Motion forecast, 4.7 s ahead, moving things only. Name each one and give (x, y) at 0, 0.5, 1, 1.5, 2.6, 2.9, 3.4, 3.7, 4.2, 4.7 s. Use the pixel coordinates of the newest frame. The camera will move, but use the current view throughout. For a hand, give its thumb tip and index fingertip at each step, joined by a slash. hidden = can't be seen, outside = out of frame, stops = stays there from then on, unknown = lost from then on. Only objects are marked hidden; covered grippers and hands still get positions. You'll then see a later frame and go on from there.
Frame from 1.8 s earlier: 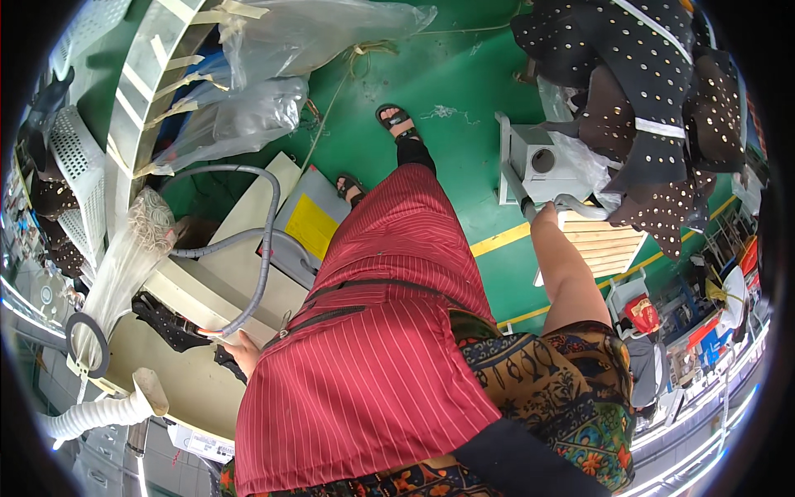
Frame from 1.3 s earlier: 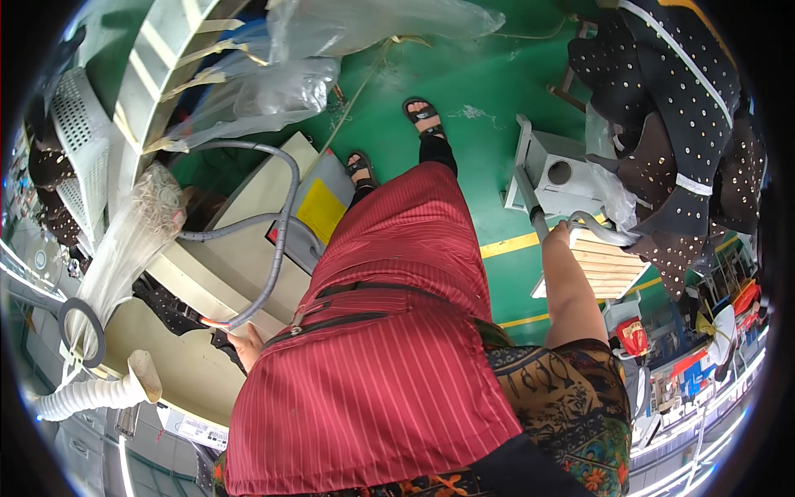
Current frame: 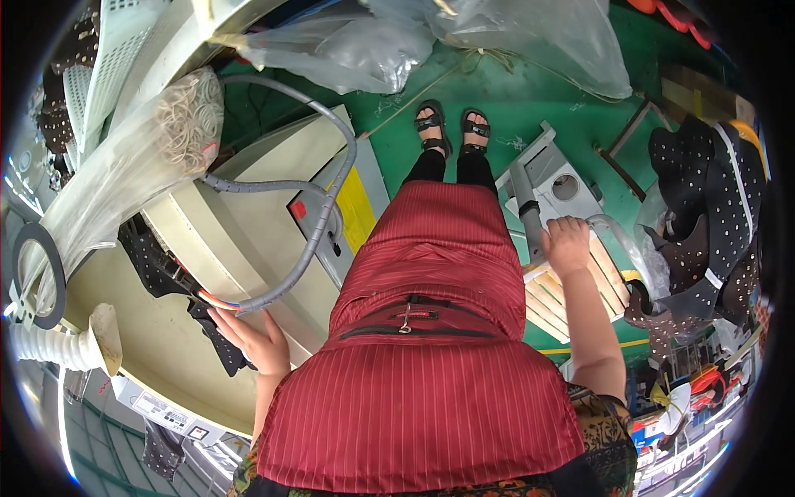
orange-handled scissors: (408, 81) (408, 81) (408, 81) hidden (388, 107) (428, 99) hidden hidden hidden hidden
thin grey tape strip: hidden hidden hidden hidden hidden (438, 103) outside outside outside outside
grey metal chair with wooden slat seat: (574, 281) (574, 281) (574, 281) (574, 281) (574, 281) (574, 281) (574, 281) (574, 281) (574, 281) (551, 286)
left hand: (267, 314)/(220, 311) (399, 156)/(398, 142) (390, 97)/(385, 94) (391, 82)/(384, 80) (390, 104)/(386, 98) (424, 100)/(417, 91) unknown
right hand: (544, 233)/(551, 226) (550, 227)/(556, 218) (566, 237)/(569, 223) (566, 248)/(573, 238) (557, 229)/(561, 217) (552, 223)/(557, 217) (537, 224)/(545, 221) (533, 229)/(540, 222) (522, 222)/(524, 221) (499, 213)/(500, 211)

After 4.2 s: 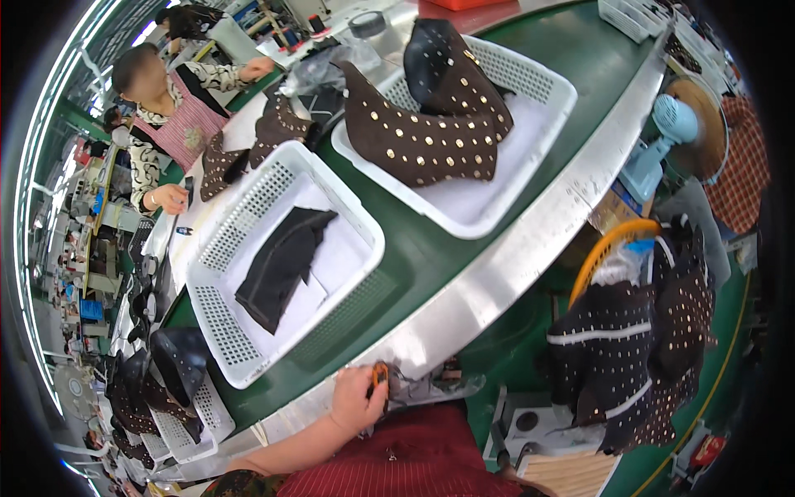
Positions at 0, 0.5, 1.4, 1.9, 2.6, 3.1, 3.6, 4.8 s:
orange-handled scissors: (378, 380) (377, 387) (385, 383) (387, 388) (410, 371) (342, 432) (385, 446) (435, 338)
thin grey tape strip: (386, 383) (389, 394) (409, 385) (415, 384) (424, 382) (370, 437) hidden hidden
grey metal chair with wooden slat seat: (562, 466) (562, 470) (525, 466) (546, 449) hidden hidden hidden hidden
left hand: (383, 389)/(379, 378) (373, 400)/(372, 386) (386, 392)/(387, 379) (393, 399)/(394, 384) (409, 383)/(403, 368) (343, 433)/(336, 421) (393, 458)/(383, 448) outside
right hand: (494, 469)/(498, 466) (473, 475)/(476, 471) (451, 414)/(456, 417) (475, 422)/(481, 428) (513, 385)/(520, 379) (390, 445)/(372, 423) (377, 456)/(378, 453) (430, 356)/(411, 344)

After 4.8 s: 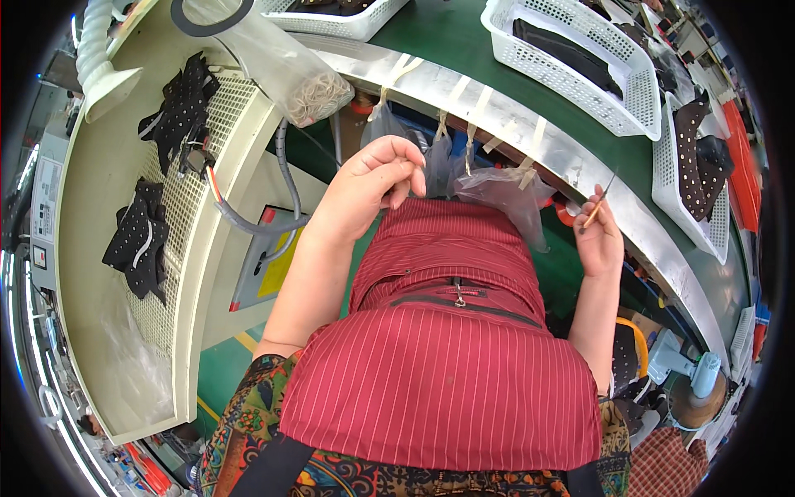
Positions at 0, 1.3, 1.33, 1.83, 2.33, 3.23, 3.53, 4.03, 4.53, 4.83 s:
orange-handled scissors: (598, 206) (528, 176) (538, 178) (592, 190) (570, 189) (550, 186) (564, 181) (562, 189) (542, 207) (527, 212)
thin grey tape strip: hidden (486, 219) (491, 213) (419, 197) (487, 208) (507, 171) (509, 185) (508, 180) (480, 211) (480, 203)
left hand: (409, 163)/(418, 161) (364, 174)/(374, 175) (345, 173)/(353, 173) (285, 216)/(291, 211) (413, 221)/(415, 181) (480, 184)/(492, 174) (485, 205)/(492, 192) (494, 193)/(498, 190) (489, 176)/(501, 175) (475, 169)/(485, 173)
right hand: (602, 205)/(596, 186) (497, 181)/(496, 176) (511, 177)/(508, 173) (598, 170)/(584, 174) (562, 172)/(547, 173) (543, 168)/(515, 157) (536, 170)/(526, 160) (521, 184)/(524, 173) (509, 195)/(512, 185) (499, 201)/(500, 189)

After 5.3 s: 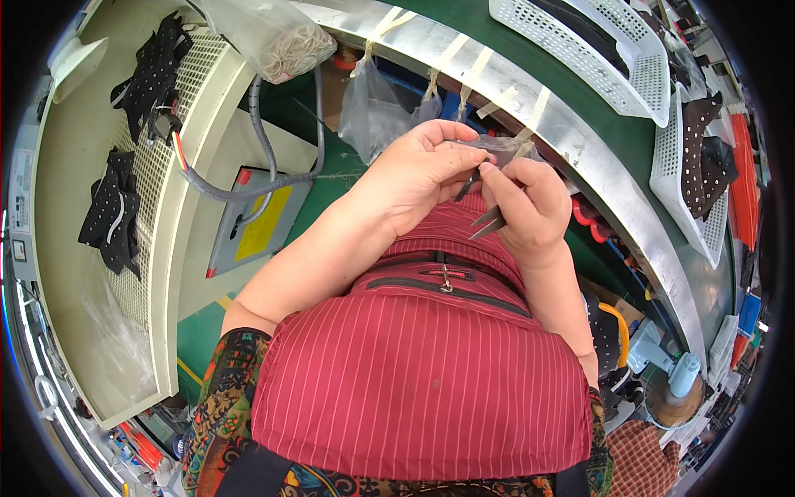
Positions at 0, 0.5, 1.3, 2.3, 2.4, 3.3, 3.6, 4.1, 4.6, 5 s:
orange-handled scissors: (493, 220) (509, 216) (574, 264) (530, 164) (523, 165) (546, 188) (534, 187) (531, 197) (539, 217) (557, 206)
thin grey tape strip: (468, 185) (426, 151) (385, 182) (443, 210) (450, 208) (440, 123) (431, 123) (393, 127) (388, 134) (429, 142)
left hand: (475, 145)/(472, 133) (287, 38)/(284, 37) (47, 117)/(52, 108) (461, 118)/(481, 109) (484, 139)/(496, 124) (365, 69)/(368, 68) (325, 53)/(334, 57) (267, 62)/(277, 69) (243, 65)/(251, 72) (298, 64)/(302, 73)
right hand: (490, 184)/(488, 168) (485, 211)/(491, 199) (573, 262)/(576, 254) (489, 156)/(477, 152) (484, 160)/(474, 155) (511, 188)/(506, 187) (502, 184)/(499, 182) (495, 192)/(493, 188) (501, 216)/(500, 211) (527, 200)/(521, 193)

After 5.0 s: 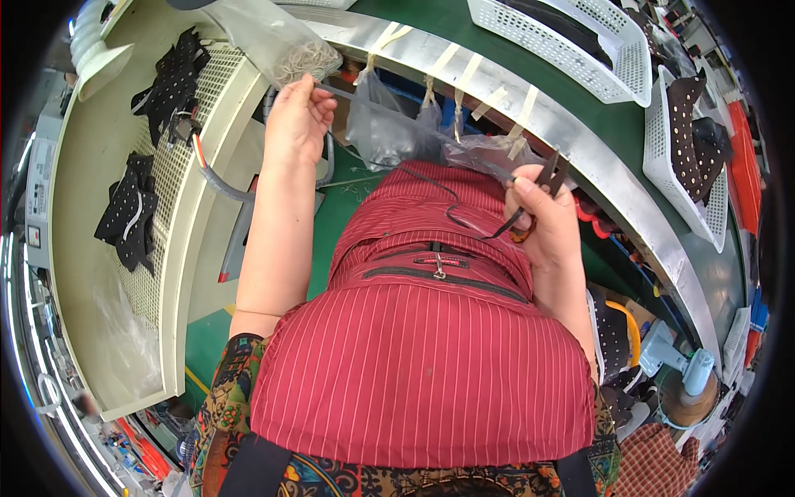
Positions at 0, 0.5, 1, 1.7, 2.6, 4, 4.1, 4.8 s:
orange-handled scissors: (544, 186) (542, 187) (557, 190) (571, 181) (573, 192) (586, 201) (586, 202) (486, 181)
thin grey tape strip: (422, 137) (489, 190) (501, 192) (499, 167) (477, 151) (485, 196) (486, 192) (460, 155)
left hand: (305, 75)/(310, 83) (464, 142)/(483, 146) (476, 180)/(483, 195) (464, 183)/(472, 169) (430, 162)/(432, 143) (435, 170)/(432, 173) (444, 173)/(440, 177) (458, 152)/(455, 165)
right hand: (515, 182)/(510, 177) (510, 187)/(503, 179) (528, 191)/(521, 183) (560, 175)/(551, 171) (554, 187)/(553, 183) (572, 196)/(580, 179) (570, 195)/(579, 176) (467, 167)/(464, 156)

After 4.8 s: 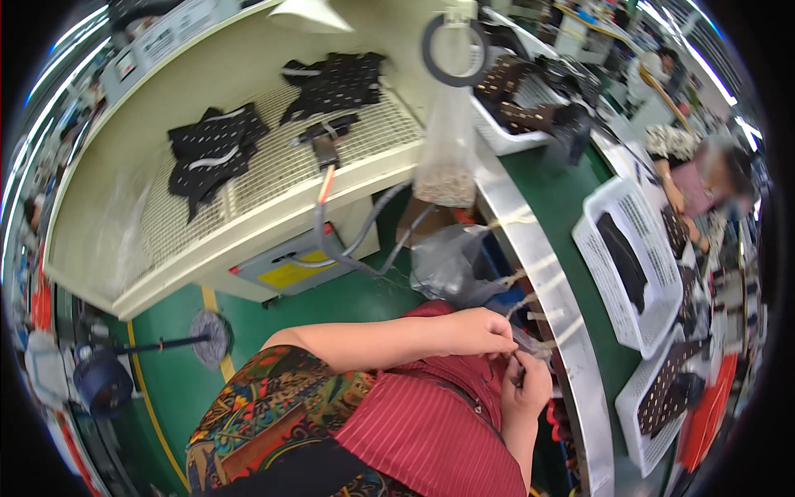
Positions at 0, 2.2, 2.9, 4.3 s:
orange-handled scissors: (519, 375) (516, 378) (542, 416) (567, 453)
black studded fabric piece with grey stripe: (214, 154) hidden (528, 389) (570, 360)
right hand: (512, 358)/(518, 353) (506, 373)/(511, 368) (536, 406)/(543, 402) (582, 440)/(579, 438)

